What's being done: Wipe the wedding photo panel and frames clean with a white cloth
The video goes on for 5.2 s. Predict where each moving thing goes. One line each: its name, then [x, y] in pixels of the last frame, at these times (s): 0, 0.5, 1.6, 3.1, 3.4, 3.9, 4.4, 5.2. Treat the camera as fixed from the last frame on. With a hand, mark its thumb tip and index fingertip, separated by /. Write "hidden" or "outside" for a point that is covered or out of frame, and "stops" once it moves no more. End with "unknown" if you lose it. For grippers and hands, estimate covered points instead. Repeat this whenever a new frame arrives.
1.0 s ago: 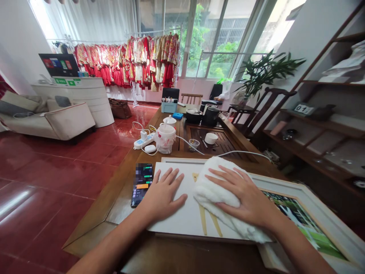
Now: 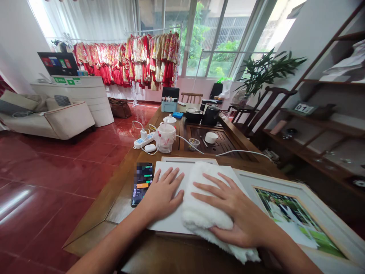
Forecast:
white cloth: [216, 207] [223, 194] [212, 208] [216, 205] [220, 198] [224, 197] [215, 211] [211, 210]
right hand: [211, 228]/[193, 193] [214, 201]/[201, 177] [209, 230]/[190, 198] [212, 219]/[198, 190] [213, 207]/[202, 183] [216, 204]/[206, 179] [211, 229]/[195, 197] [207, 231]/[191, 194]

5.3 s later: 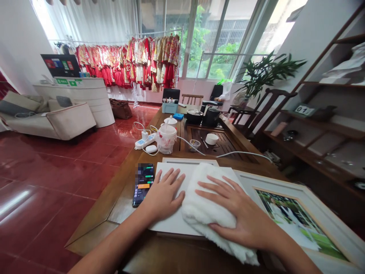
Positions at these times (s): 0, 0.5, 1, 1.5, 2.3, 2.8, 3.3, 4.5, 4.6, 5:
white cloth: [216, 209] [219, 203] [228, 196] [215, 204] [223, 200] [219, 216] [214, 196] [223, 219] [220, 213] [218, 203]
right hand: [211, 225]/[197, 192] [212, 215]/[200, 187] [218, 200]/[209, 177] [209, 220]/[195, 191] [217, 209]/[205, 183] [214, 235]/[198, 200] [206, 204]/[195, 181] [216, 234]/[202, 200] [213, 222]/[200, 192] [209, 210]/[200, 185]

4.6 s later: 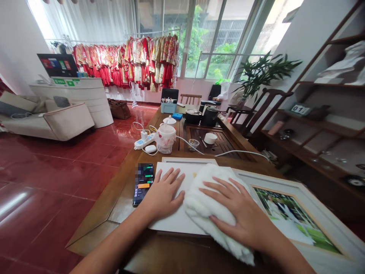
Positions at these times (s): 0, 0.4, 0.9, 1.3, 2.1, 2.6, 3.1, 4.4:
white cloth: [220, 210] [218, 201] [218, 202] [226, 213] [225, 214] [219, 195] [222, 209] [229, 207]
right hand: [212, 219]/[200, 190] [209, 208]/[199, 183] [210, 208]/[200, 183] [217, 225]/[205, 194] [217, 228]/[206, 196] [208, 201]/[201, 178] [213, 214]/[203, 188] [220, 212]/[210, 187]

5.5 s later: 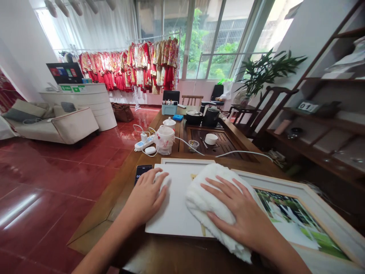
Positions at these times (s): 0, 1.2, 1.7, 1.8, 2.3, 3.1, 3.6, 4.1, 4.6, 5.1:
white cloth: [222, 208] [208, 194] [214, 214] [210, 205] [213, 206] [213, 207] [209, 194] [220, 216] [216, 194] [230, 219]
left hand: [165, 187]/[169, 175] [177, 188]/[180, 175] [178, 188]/[180, 175] [177, 188]/[180, 176] [178, 187]/[181, 175] [177, 187]/[180, 174] [176, 188]/[181, 176] [177, 188]/[181, 175] stops
right hand: [211, 213]/[202, 187] [200, 200]/[190, 178] [205, 223]/[192, 195] [201, 213]/[191, 188] [205, 217]/[194, 190] [205, 217]/[194, 190] [199, 197]/[191, 176] [209, 225]/[198, 195] [204, 196]/[198, 174] [219, 223]/[212, 195]

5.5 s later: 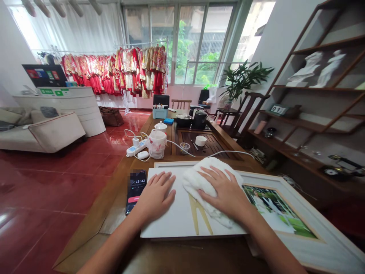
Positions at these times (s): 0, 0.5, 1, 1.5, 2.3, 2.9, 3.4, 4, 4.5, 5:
white cloth: [213, 190] [220, 215] [213, 193] [218, 208] [221, 214] [219, 205] [210, 207] [204, 211] [198, 193] [200, 199]
right hand: [200, 190]/[197, 173] [209, 221]/[202, 196] [199, 192]/[198, 174] [205, 211]/[200, 188] [210, 218]/[204, 193] [204, 204]/[201, 183] [201, 215]/[190, 190] [201, 232]/[185, 203] [194, 205]/[180, 183] [199, 219]/[179, 196]

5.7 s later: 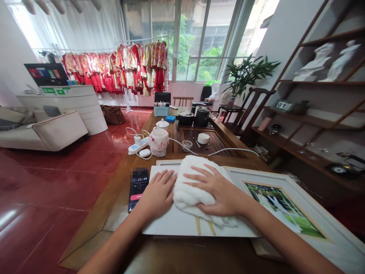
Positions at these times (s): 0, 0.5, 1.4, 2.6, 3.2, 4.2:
white cloth: [203, 190] [206, 194] [205, 187] [220, 202] [214, 186] [219, 187]
right hand: [200, 207]/[182, 184] [204, 209]/[186, 185] [202, 201]/[187, 179] [214, 215]/[200, 188] [206, 194]/[198, 173] [210, 190]/[204, 170]

